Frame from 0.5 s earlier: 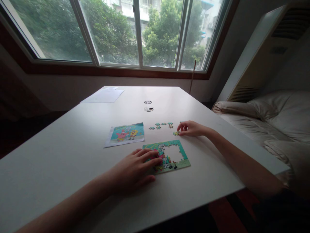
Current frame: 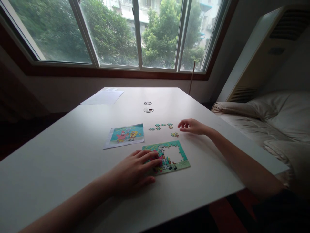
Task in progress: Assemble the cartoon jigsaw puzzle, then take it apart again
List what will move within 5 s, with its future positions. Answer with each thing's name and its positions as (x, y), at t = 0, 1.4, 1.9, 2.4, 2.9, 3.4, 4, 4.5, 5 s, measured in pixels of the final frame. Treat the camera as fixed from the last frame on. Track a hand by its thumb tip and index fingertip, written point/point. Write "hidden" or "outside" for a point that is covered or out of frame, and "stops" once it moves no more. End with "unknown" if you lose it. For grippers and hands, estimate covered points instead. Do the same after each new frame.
teal and yellow jigsaw piece: (170, 127) (170, 127) (170, 127) (173, 129) (173, 130) (171, 158) stops
left hand: (154, 179)/(163, 162) (154, 178)/(164, 162) (154, 178)/(163, 162) (153, 178)/(164, 162) (159, 184)/(167, 166) (162, 187)/(170, 168) unknown
right hand: (180, 130)/(179, 128) (187, 131)/(186, 129) (176, 126)/(174, 125) (173, 131)/(173, 128) (174, 132)/(176, 131) (172, 160)/(172, 156) stops

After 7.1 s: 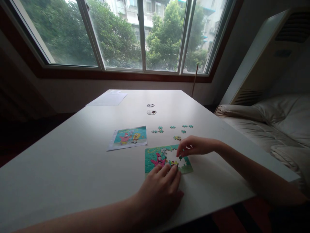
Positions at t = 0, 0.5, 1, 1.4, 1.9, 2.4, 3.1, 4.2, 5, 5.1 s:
teal jigsaw piece: (161, 131) (161, 131) (161, 131) (161, 131) (161, 131) (161, 131) (170, 133) (173, 155) (169, 157) (169, 157)
left hand: (181, 192)/(182, 175) (182, 191)/(182, 173) (182, 192)/(183, 174) (182, 191)/(183, 174) (182, 193)/(183, 175) (184, 197)/(186, 176) (162, 171)/(169, 166) stops
right hand: (183, 157)/(178, 159) (181, 161)/(178, 160) (181, 164)/(178, 162) (181, 164)/(180, 161) (180, 161)/(179, 159) (167, 132)/(160, 131) (172, 136)/(168, 134) (174, 156)/(175, 154) (172, 159)/(172, 157) (171, 159)/(172, 157)

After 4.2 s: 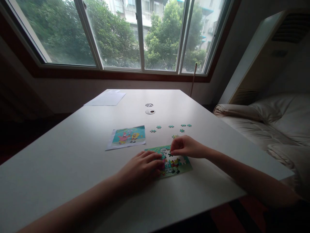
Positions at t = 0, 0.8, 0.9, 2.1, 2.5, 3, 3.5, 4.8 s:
yellow and green jigsaw piece: (175, 137) (175, 137) (175, 137) (175, 137) (175, 139) (172, 156) (173, 155) (170, 152)
right hand: (171, 155)/(172, 153) (169, 158)/(170, 156) (169, 158)/(170, 156) (175, 140)/(176, 137) (175, 139)/(176, 138) (174, 158)/(173, 155) (175, 157)/(175, 155) (169, 151)/(167, 148)

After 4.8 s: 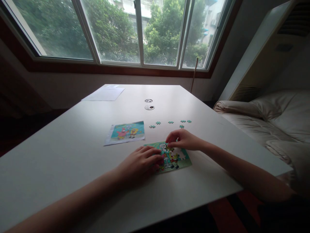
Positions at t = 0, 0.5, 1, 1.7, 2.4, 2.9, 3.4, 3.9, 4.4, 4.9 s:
left hand: (159, 165)/(166, 160) (159, 165)/(166, 160) (158, 166)/(166, 160) (167, 147)/(166, 150) (167, 147)/(165, 153) (167, 147)/(165, 152) (166, 147)/(166, 149) (160, 149)/(154, 154) (166, 168)/(168, 164) (159, 152)/(161, 148)
right hand: (168, 147)/(166, 144) (173, 146)/(171, 142) (177, 146)/(174, 143) (173, 147)/(171, 142) (172, 146)/(173, 142) (173, 147)/(173, 143) (173, 146)/(172, 142) (173, 150)/(170, 148) (173, 150)/(170, 148) (172, 155)/(172, 153)

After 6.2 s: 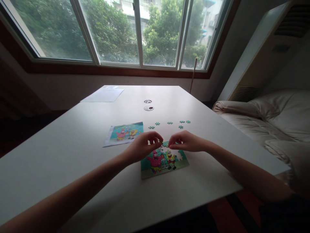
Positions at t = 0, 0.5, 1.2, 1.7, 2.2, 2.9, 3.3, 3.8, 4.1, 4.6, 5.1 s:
yellow and green jigsaw piece: (166, 146) (167, 141) (166, 143) (174, 149) (173, 153) (172, 154) (172, 154) (170, 153) (170, 153) (170, 153) hidden
teal jigsaw piece: (181, 127) (181, 127) (181, 127) (181, 127) (181, 127) (181, 127) (181, 127) (181, 127) (183, 128) (185, 134) (176, 152)
left hand: (162, 143)/(162, 142) (166, 142)/(165, 143) (164, 142)/(163, 146) (162, 156)/(165, 153) (166, 161)/(171, 154) (168, 162)/(173, 154) (166, 163)/(172, 154) (173, 182)/(176, 165) (173, 181)/(174, 163) stops
right hand: (171, 149)/(170, 148) (166, 148)/(170, 149) (169, 144)/(169, 145) (177, 150)/(178, 151) (176, 153)/(177, 153) (175, 152)/(179, 151) (175, 154)/(178, 150) (184, 127)/(180, 124) (185, 130)/(183, 129) (185, 137)/(185, 134) (179, 154)/(176, 152)

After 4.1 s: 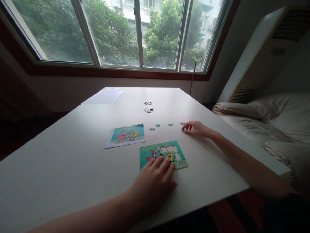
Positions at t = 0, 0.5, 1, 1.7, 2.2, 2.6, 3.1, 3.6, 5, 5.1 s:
teal jigsaw piece: (183, 130) (185, 136) (177, 154) (176, 155) (176, 155) (175, 155) (175, 155) (175, 155) hidden hidden
teal jigsaw piece: (152, 129) (152, 129) (152, 129) (152, 129) (152, 129) (152, 129) (152, 129) (152, 129) (164, 140) (163, 141)
right hand: (185, 132)/(183, 130) (186, 139)/(186, 135) (179, 155)/(176, 154) (178, 154)/(176, 155) (178, 156)/(177, 154) (177, 156)/(177, 154) (175, 142)/(174, 142) (159, 131)/(158, 128) (165, 140)/(163, 138) (164, 141)/(162, 140)

